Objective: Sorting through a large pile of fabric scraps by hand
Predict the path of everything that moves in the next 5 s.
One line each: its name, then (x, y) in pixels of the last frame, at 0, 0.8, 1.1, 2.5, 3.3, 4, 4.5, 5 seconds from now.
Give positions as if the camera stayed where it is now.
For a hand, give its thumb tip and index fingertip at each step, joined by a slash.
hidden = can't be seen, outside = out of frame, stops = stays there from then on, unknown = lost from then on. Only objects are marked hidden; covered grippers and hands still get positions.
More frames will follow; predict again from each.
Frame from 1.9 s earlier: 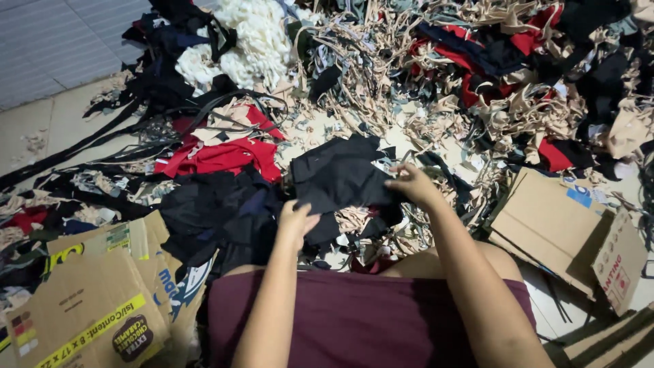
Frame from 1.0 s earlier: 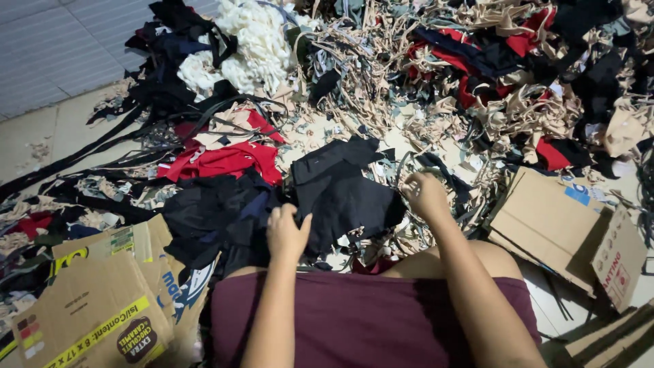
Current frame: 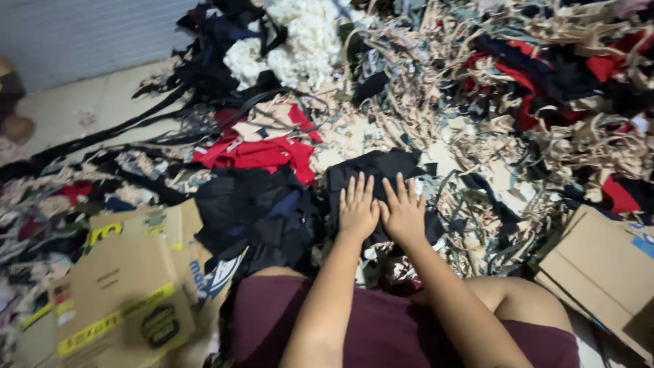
black fabric piece: hidden hidden hidden (243, 207) (307, 209) (382, 223) (385, 205) (385, 205)
left hand: (375, 203)/(372, 177) (370, 203)/(365, 176) (372, 199)/(367, 176) (222, 189)/(216, 196) (259, 196)/(291, 224) (371, 200)/(359, 197) (378, 184)/(383, 161) (379, 175)/(386, 154)
right hand: (379, 203)/(383, 179) (371, 198)/(375, 174) (374, 196)/(376, 174) (231, 207)/(235, 200) (290, 189)/(282, 174) (408, 217)/(404, 224) (409, 217)/(419, 187) (417, 219)/(422, 198)

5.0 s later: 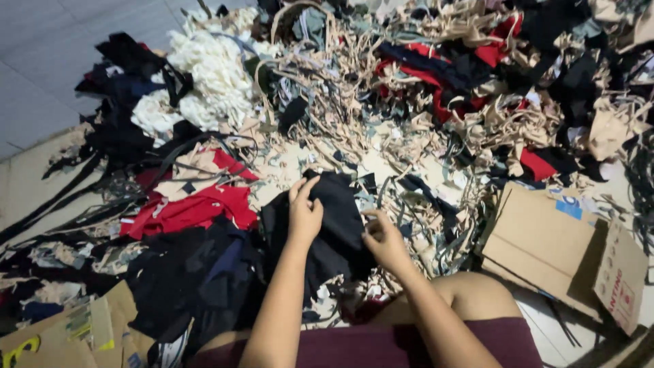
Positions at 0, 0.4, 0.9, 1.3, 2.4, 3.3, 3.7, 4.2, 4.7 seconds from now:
left hand: (316, 201)/(318, 178) (335, 203)/(332, 187) (333, 210)/(328, 188) (328, 210)/(324, 189) (313, 231)/(301, 210) (319, 229)/(313, 207) (323, 229)/(312, 207) (337, 233)/(319, 207) (336, 232)/(317, 206)
right hand: (364, 235)/(364, 213) (372, 237)/(366, 228) (340, 228)/(343, 204) (334, 228)/(337, 203) (318, 226)/(315, 203) (323, 223)/(319, 201) (387, 206)/(389, 196) (413, 196)/(412, 192) (409, 221)/(408, 215)

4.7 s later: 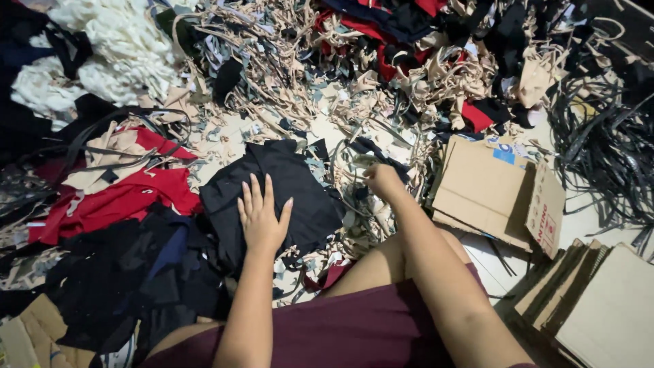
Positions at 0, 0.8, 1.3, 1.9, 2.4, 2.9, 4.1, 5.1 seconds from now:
bunch of olive, gray and beige scraps: hidden hidden hidden hidden hidden (374, 210) (405, 159) (296, 170)
left hand: (291, 202)/(268, 177) (371, 209)/(351, 191) (358, 199)/(354, 180) (366, 207)/(358, 191) (358, 201)/(349, 181) (365, 229)/(362, 223) (381, 190)/(374, 171) (238, 180)/(243, 172)
right hand: (364, 183)/(363, 177) (389, 172)/(399, 153) (372, 176)/(371, 168) (384, 204)/(389, 180) (396, 158)/(398, 146) (376, 212)/(372, 205) (415, 164)/(420, 146) (313, 178)/(294, 152)

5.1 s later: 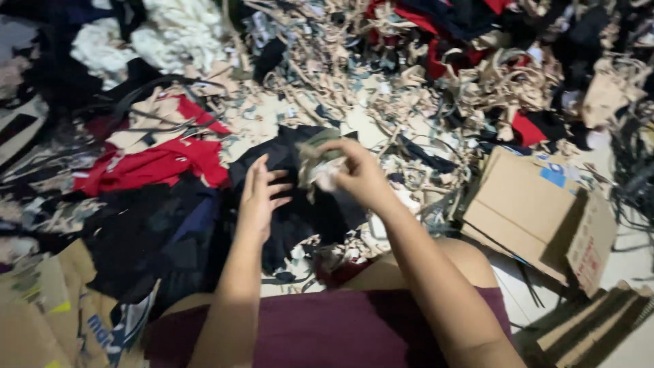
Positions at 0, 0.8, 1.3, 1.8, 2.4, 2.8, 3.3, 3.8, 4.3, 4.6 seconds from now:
bunch of olive, gray and beige scraps: (319, 166) (280, 185) (283, 177) (280, 179) (284, 176) (286, 178) (283, 175) (278, 173) (278, 172) (282, 177)
left hand: (259, 167)/(266, 158) (270, 184)/(255, 163) (281, 187)/(281, 172) (261, 179)/(260, 174) (281, 189)/(269, 171) (277, 187)/(274, 183) (281, 188)/(277, 177) (279, 190)/(273, 180) (285, 183)/(281, 180) (272, 181)/(273, 182)
right hand: (335, 176)/(319, 147) (316, 174)/(305, 152) (291, 190)/(287, 175) (309, 179)/(309, 153) (356, 166)/(354, 155) (306, 197)/(299, 183) (297, 183)/(293, 171) (284, 187)/(284, 172) (285, 188)/(292, 183) (295, 176)/(303, 171)

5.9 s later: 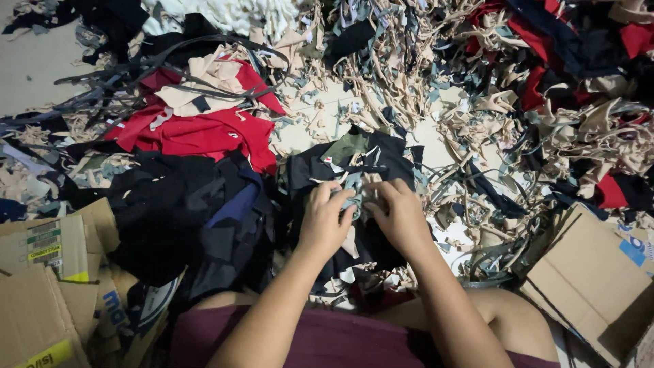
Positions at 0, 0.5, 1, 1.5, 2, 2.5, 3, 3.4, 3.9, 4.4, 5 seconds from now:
left hand: (352, 207)/(352, 193) (341, 205)/(343, 189) (363, 207)/(359, 178) (353, 195)/(350, 193) (341, 194)/(340, 175) (346, 203)/(347, 175) (340, 210)/(336, 171) (341, 205)/(341, 169) (385, 217)/(383, 182) (454, 174)/(449, 144) (460, 180)/(467, 145)
right hand: (370, 207)/(370, 190) (377, 216)/(375, 203) (378, 196)/(370, 179) (366, 201)/(364, 189) (379, 188)/(377, 169) (353, 206)/(356, 173) (344, 208)/(355, 171) (347, 206)/(356, 171) (397, 185)/(410, 152) (464, 153)/(497, 126) (459, 164)/(455, 161)

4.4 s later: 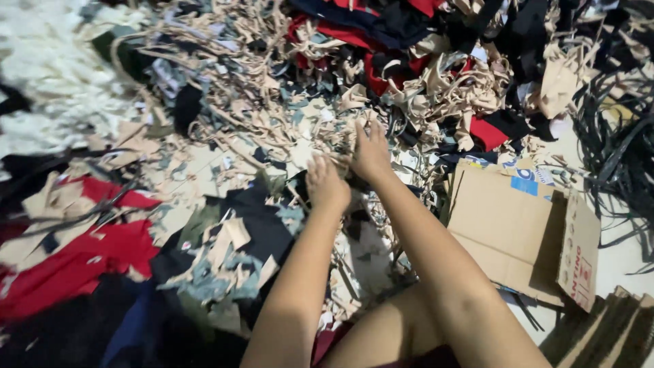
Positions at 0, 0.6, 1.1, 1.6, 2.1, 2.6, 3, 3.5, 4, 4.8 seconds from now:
bunch of beige and gray scraps: (337, 141) (348, 146) (333, 159) (223, 275) (237, 269) (232, 273) (239, 275) (231, 277) stops
left hand: (342, 183)/(325, 156) (345, 189)/(337, 152) (304, 167)/(301, 152) (191, 277)/(188, 260) (234, 283)/(225, 281) (241, 291)/(239, 284) (246, 274)/(250, 273) (199, 286)/(210, 289) (245, 284)/(241, 280) (198, 289)/(188, 298)
right hand: (341, 160)/(356, 122) (352, 166)/(349, 164) (356, 178)/(355, 149) (244, 300)/(223, 271) (263, 278)/(261, 266) (265, 272)/(266, 264) (246, 287)/(249, 278) (265, 250)/(270, 251) (238, 281)/(241, 280) (256, 282)/(255, 277)

